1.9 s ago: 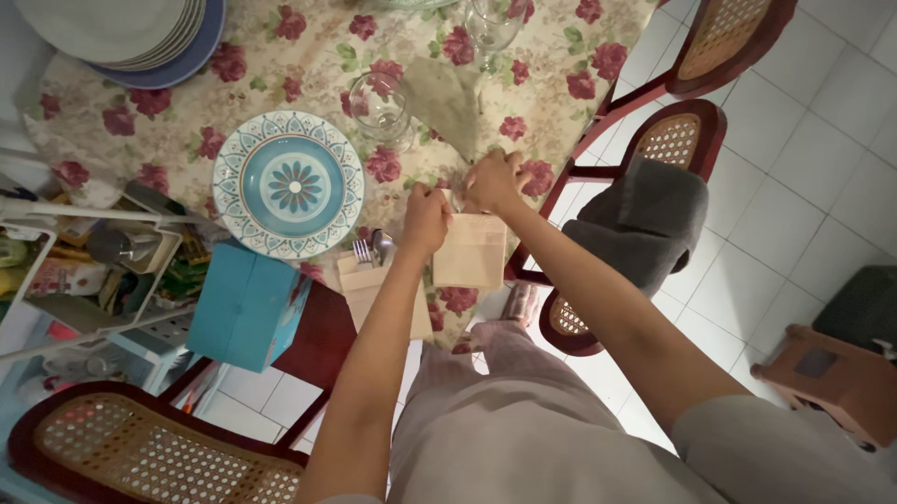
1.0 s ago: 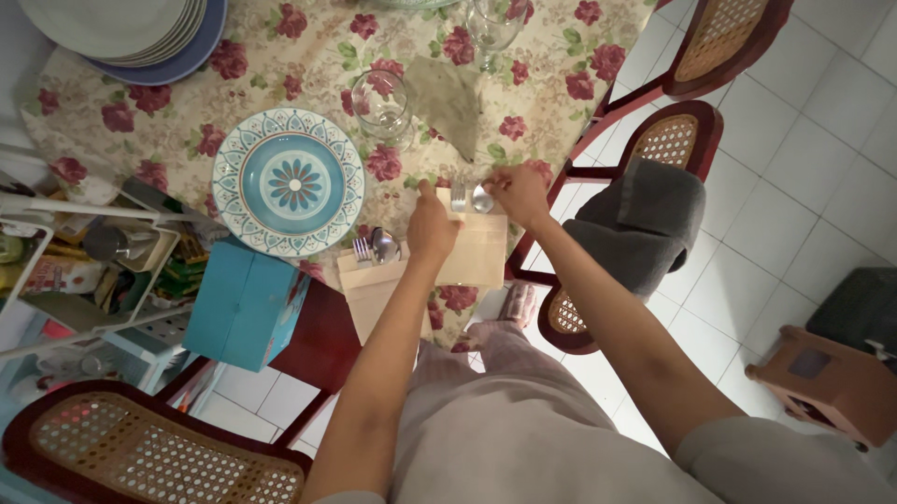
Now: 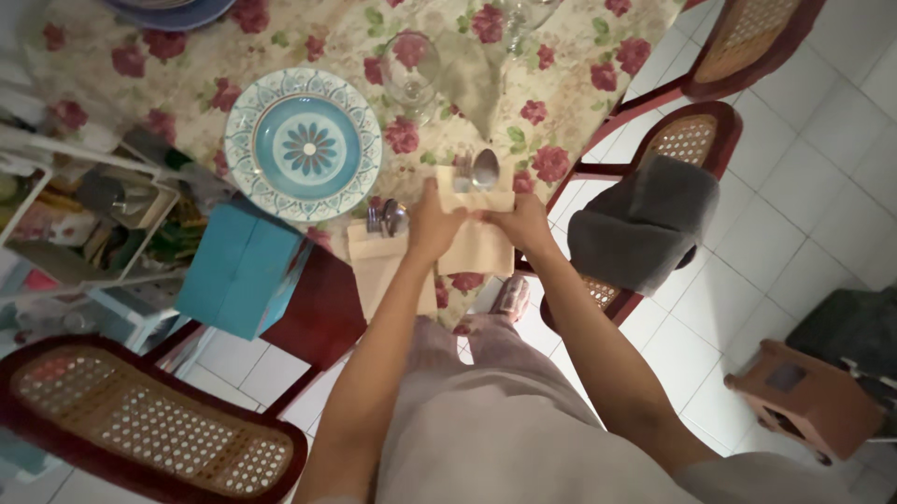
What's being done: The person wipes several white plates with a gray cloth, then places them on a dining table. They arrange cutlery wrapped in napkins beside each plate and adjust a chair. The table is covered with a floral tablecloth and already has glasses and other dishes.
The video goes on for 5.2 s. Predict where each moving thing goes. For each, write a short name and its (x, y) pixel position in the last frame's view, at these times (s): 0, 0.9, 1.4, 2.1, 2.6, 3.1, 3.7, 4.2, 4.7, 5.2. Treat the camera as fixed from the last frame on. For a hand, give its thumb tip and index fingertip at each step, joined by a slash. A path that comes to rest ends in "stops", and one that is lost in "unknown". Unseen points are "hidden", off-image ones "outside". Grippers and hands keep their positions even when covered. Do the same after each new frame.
beige napkin with fork and spoon: (474, 224) (395, 269) (420, 251) (435, 227) stops
beige napkin with fork and spoon: (384, 269) (399, 281) (425, 264) (450, 236) hidden hidden hidden hidden hidden hidden
stack of white plates: outside outside outside outside outside outside outside outside (378, 69) (584, 151)
white plate: outside outside outside outside outside outside outside outside (370, 64) (592, 150)
left hand: (466, 208)/(436, 177) (385, 258)/(338, 234) (397, 241)/(376, 218) (340, 198)/(315, 187) (137, 4)/outside outside outside (77, 21)/(14, 11) (328, 162)/(257, 144) (532, 191)/(486, 160)
right hand: (479, 214)/(482, 204) (406, 259)/(443, 237) (439, 229)/(451, 211) (416, 181)/(417, 164) outside outside outside outside (473, 77)/(516, 13) (637, 172)/(675, 143)

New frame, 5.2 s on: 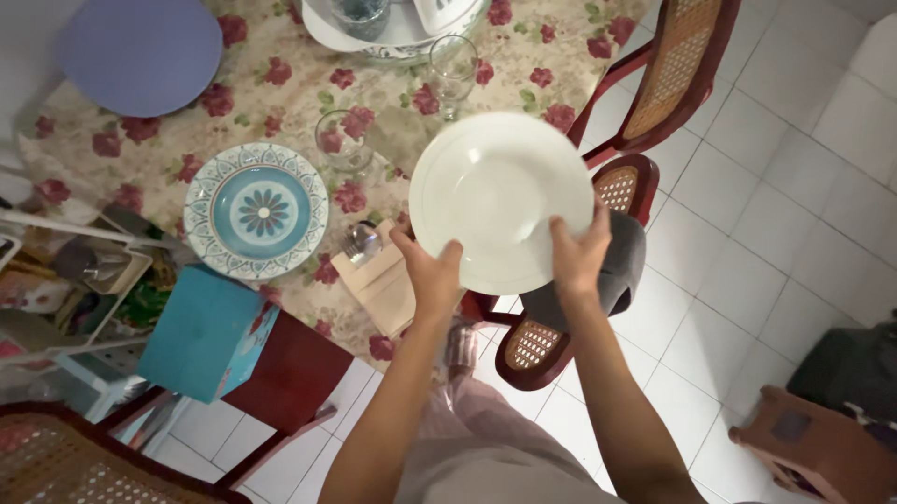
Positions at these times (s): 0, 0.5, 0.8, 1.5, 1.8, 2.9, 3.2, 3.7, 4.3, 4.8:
stack of white plates: (502, 203) (467, 212) (465, 206) (462, 204) (443, 200) stops
white plate: (502, 202) (467, 212) (465, 206) (462, 205) (504, 194) (506, 273) (507, 277) (641, 281) (742, 219) (770, 87)
gray cloth: (610, 269) (610, 269) (610, 269) (610, 269) (610, 269) (548, 294) (583, 305) (704, 327) outside (789, 167)
left hand: (454, 241)/(412, 216) (430, 239)/(396, 222) (426, 232)/(388, 216) (426, 232)/(379, 215) (437, 225)/(433, 203) (433, 315)/(441, 324) (424, 328)/(443, 327) (582, 316)/(597, 307) (731, 242)/(733, 231) (802, 54)/(761, 53)
right hand: (555, 220)/(588, 193) (513, 220)/(538, 200) (509, 214)/(538, 187) (520, 212)/(540, 178) (575, 220)/(594, 187) (455, 369)/(469, 329) (536, 373)/(566, 324) (690, 357)/(748, 319) outside (823, 194)/(815, 147)

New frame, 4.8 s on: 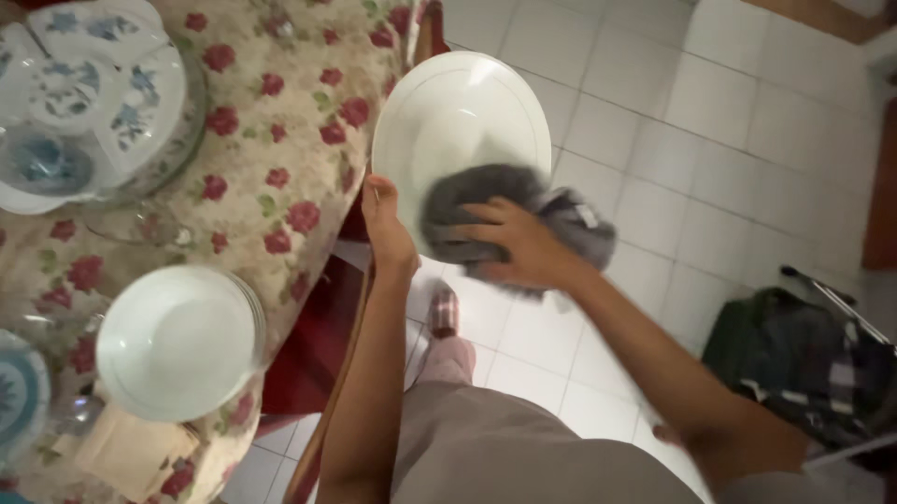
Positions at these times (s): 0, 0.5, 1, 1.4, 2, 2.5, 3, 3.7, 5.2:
white plate: (461, 155) (438, 12) outside outside outside outside outside outside outside
gray cloth: (512, 224) (465, 59) outside outside outside outside outside outside (449, 22)
left hand: (373, 168)/(382, 153) (373, 51)/(371, 55) outside outside outside outside outside outside (491, 68)/(480, 84)
right hand: (484, 276)/(451, 237) (456, 114)/(421, 69) outside outside outside outside outside outside (437, 16)/(425, 35)

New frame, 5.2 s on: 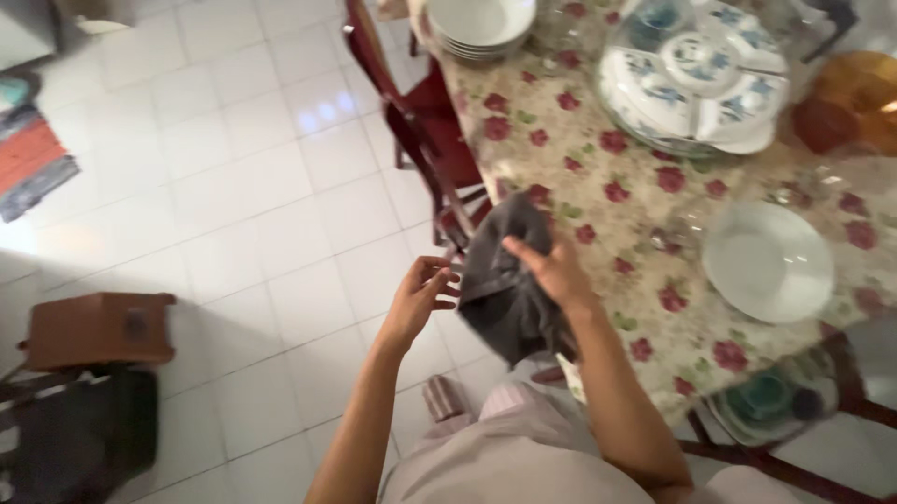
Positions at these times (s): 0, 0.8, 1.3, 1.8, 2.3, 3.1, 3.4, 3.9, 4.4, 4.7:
white plate: (482, 11) (482, 11) (488, 24) (488, 21) outside outside outside outside outside outside
gray cloth: (514, 280) (498, 96) (486, 62) (481, 52) outside outside outside outside outside outside
left hand: (445, 270)/(448, 265) (456, 36)/(451, 32) (455, 1)/outside outside outside outside outside outside outside outside
right hand: (511, 242)/(512, 235) (496, 57)/(513, 48) (491, 31)/(512, 35) (499, 20)/(513, 33) outside outside outside outside outside outside

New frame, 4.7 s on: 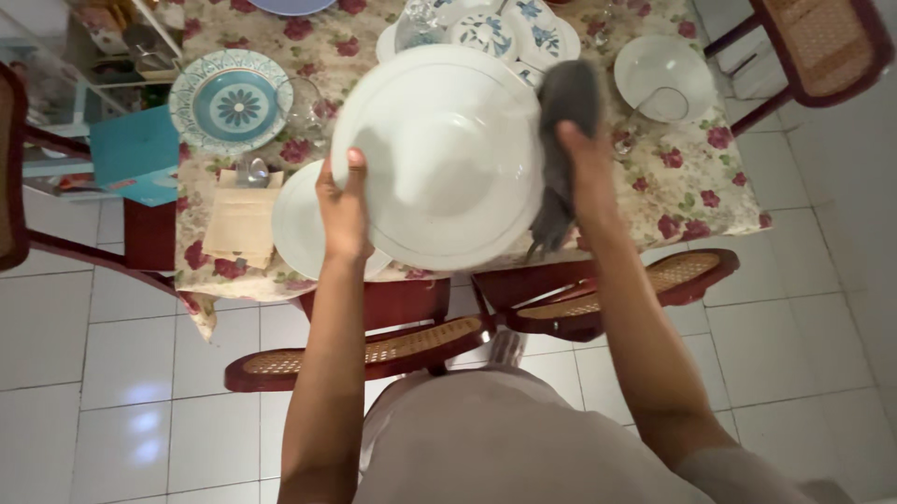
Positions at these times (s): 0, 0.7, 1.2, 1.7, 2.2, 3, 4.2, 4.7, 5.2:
stack of white plates: (308, 221) (308, 221) (308, 221) (308, 221) (308, 221) (308, 221) (343, 219) (348, 219) (336, 225)
white plate: (439, 157) (517, 216) (544, 139) (585, 167) (585, 153) (553, 187) (561, 180) stops
gray cloth: (565, 147) (574, 153) (633, 158) (665, 157) (620, 209) (638, 256) (436, 237) (409, 231) (404, 231)
left hand: (350, 148)/(354, 143) (495, 156)/(476, 125) (472, 116)/(469, 113) (505, 140)/(498, 148) (517, 186)/(509, 177) (506, 206)/(495, 213) (290, 236)/(268, 228) (305, 234)/(284, 214) (285, 247)/(255, 220)
right hand: (565, 131)/(582, 98) (562, 163)/(566, 119) (611, 145)/(635, 123) (648, 146)/(659, 124) (627, 179)/(632, 174) (640, 222)/(655, 210) (401, 215)/(424, 187) (391, 218)/(418, 179) (388, 223)/(420, 175)

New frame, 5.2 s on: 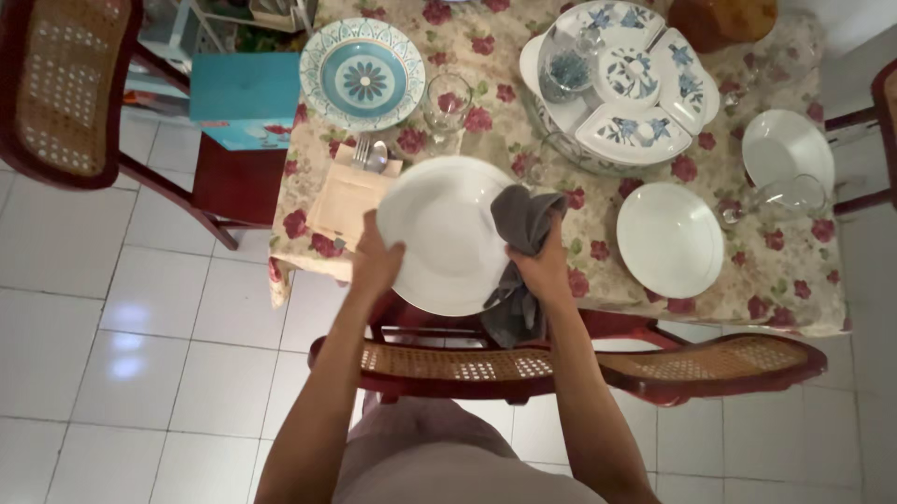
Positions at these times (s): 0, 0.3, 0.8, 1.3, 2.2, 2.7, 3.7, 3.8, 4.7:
stack of white plates: (453, 235) (384, 223) (228, 153) (240, 96) (355, 60) (366, 74) (365, 67) (365, 63) (366, 3)
gray cloth: (521, 259) (468, 256) (317, 216) (306, 163) (355, 135) (360, 139) (374, 139) (374, 133) (378, 67)
left hand: (399, 247)/(374, 211) (327, 228)/(300, 183) (160, 145)/(149, 96) (191, 76)/(190, 33) (339, 27)/outside (355, 50)/(372, 26) (340, 42)/(347, 32) (339, 43)/(346, 33) outside
right hand: (509, 248)/(552, 207) (453, 245)/(503, 199) (297, 194)/(363, 165) (291, 137)/(356, 123) (356, 111)/(408, 136) (362, 115)/(412, 150) (382, 114)/(418, 131) (385, 109)/(423, 123) (387, 44)/(424, 57)

